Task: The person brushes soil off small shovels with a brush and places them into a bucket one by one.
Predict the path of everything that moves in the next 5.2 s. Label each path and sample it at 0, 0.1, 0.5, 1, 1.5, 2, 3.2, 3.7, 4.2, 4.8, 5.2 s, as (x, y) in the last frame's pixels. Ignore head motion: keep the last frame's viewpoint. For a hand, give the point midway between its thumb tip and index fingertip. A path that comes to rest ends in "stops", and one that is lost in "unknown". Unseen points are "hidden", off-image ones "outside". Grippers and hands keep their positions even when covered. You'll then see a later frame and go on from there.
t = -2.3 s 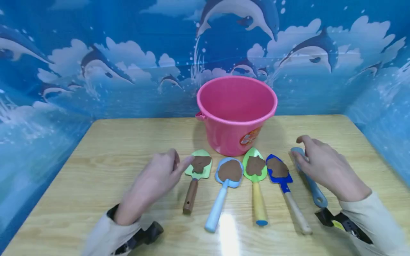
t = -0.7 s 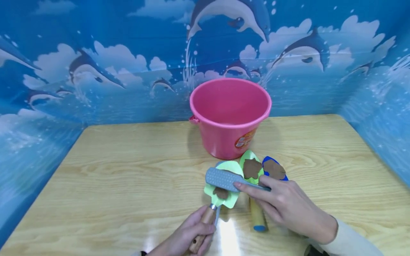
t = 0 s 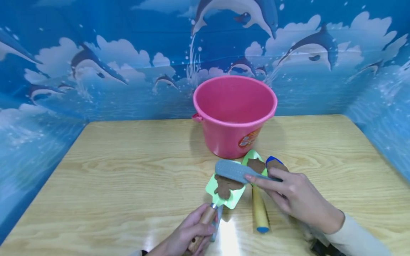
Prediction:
blue-grey brush: (244, 174) (250, 165) (241, 177) (239, 184) (239, 182) (242, 173) (236, 188) (243, 173) (247, 168) (243, 173) (244, 173)
brown clump of soil: (226, 185) (227, 181) (223, 187) (223, 193) (219, 190) (220, 184) (225, 171) (221, 182) stops
right hand: (255, 183) (257, 179) (252, 186) (252, 192) (254, 189) (255, 187) (251, 196) (254, 188) (254, 184) (253, 189) (255, 186)

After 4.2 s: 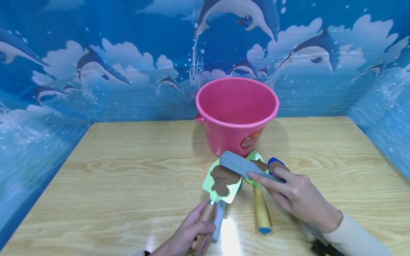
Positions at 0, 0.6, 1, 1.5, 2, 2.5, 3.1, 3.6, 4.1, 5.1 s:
light green shovel with brown wooden handle: (213, 200) (213, 200) (213, 200) (213, 200) (213, 200) (212, 200) (210, 200) (209, 198) (208, 198) (194, 201)
blue-grey brush: (249, 168) (245, 173) (246, 173) (241, 179) (239, 183) (240, 186) (238, 190) (241, 174) (232, 188) (217, 182)
brown clump of soil: (224, 178) (222, 181) (222, 181) (221, 188) (221, 189) (224, 169) (222, 172) (216, 180) (218, 170) (203, 168)
left hand: (214, 223) (213, 223) (213, 224) (214, 223) (214, 223) (213, 224) (213, 226) (211, 223) (209, 223) (197, 229)
right hand: (256, 185) (255, 189) (257, 186) (253, 191) (251, 195) (256, 192) (253, 196) (250, 187) (245, 196) (229, 185)

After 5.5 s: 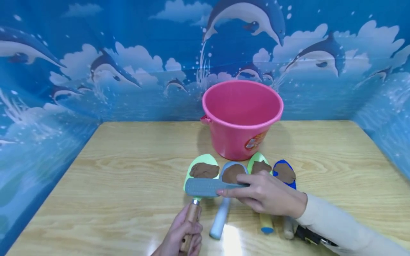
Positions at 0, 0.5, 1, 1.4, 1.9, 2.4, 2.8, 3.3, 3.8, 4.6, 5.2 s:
light green shovel with brown wooden handle: (197, 200) (193, 198) (192, 198) (192, 197) (191, 197) (187, 196) (182, 197) (187, 199) (191, 201) stops
blue-grey brush: (217, 188) (216, 177) (219, 171) (215, 173) (215, 176) (214, 178) (214, 161) (217, 163) (212, 178) (222, 162) (226, 165)
brown clump of soil: (204, 171) (201, 166) (197, 179) (198, 173) (199, 165) (189, 161) (190, 160) (192, 159) stops
left hand: (199, 226) (198, 224) (198, 223) (198, 223) (196, 222) (193, 218) (188, 220) (192, 223) (195, 225) stops
right hand: (228, 191) (227, 186) (226, 182) (223, 185) (222, 182) (221, 184) (220, 172) (220, 174) (218, 183) (227, 175) (232, 176)

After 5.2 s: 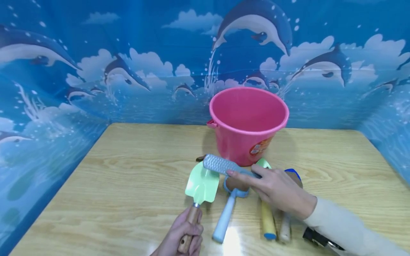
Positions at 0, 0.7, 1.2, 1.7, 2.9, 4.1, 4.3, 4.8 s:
blue-grey brush: (232, 169) (225, 173) (222, 175) (215, 188) (214, 190) (216, 183) (220, 175) (220, 173)
left hand: (199, 228) (197, 212) (199, 210) (202, 216) (203, 221) stops
right hand: (237, 180) (233, 181) (229, 183) (223, 194) (223, 195) (223, 191) (226, 184) (227, 183)

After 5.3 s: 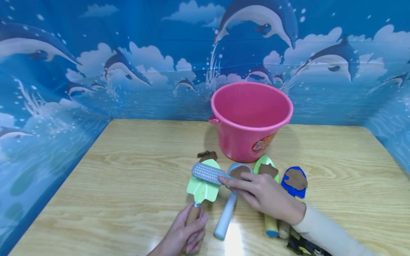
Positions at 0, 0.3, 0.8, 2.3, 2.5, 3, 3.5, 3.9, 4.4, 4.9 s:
light green shovel with brown wooden handle: (198, 201) (198, 202) (196, 201) (198, 201) (198, 200) (198, 200) (194, 199) (192, 199) (201, 187) (198, 197)
blue-grey brush: (220, 177) (229, 164) (216, 190) (218, 189) (220, 181) (231, 162) (218, 183) (235, 158) (214, 199) (238, 159)
right hand: (226, 185) (234, 172) (224, 195) (224, 196) (226, 188) (233, 174) (226, 190) (240, 166) (222, 203) (246, 170)

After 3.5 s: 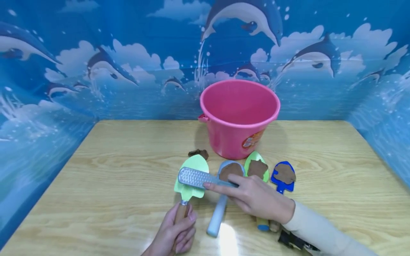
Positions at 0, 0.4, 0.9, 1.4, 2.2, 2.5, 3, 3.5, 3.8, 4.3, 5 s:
light green shovel with brown wooden handle: (185, 199) (183, 199) (192, 186) (189, 197) (220, 110) (232, 102) (237, 122) (230, 120) (225, 120) (217, 118) (217, 118)
blue-grey brush: (208, 181) (225, 155) (205, 197) (228, 157) (280, 201) (290, 203) (288, 204) (288, 204) (287, 204) (288, 202) (279, 199)
light blue shovel: (224, 198) (224, 198) (224, 198) (224, 198) (224, 198) (224, 198) (224, 198) (224, 198) (224, 198) (224, 198) (223, 207)
left hand: (193, 217) (191, 219) (198, 221) (195, 212) (213, 121) (223, 110) (231, 117) (230, 123) (231, 118) (229, 165) (218, 226)
right hand: (216, 188) (230, 164) (213, 201) (236, 167) (288, 209) (298, 213) (298, 213) (296, 213) (296, 213) (296, 213) (286, 209)

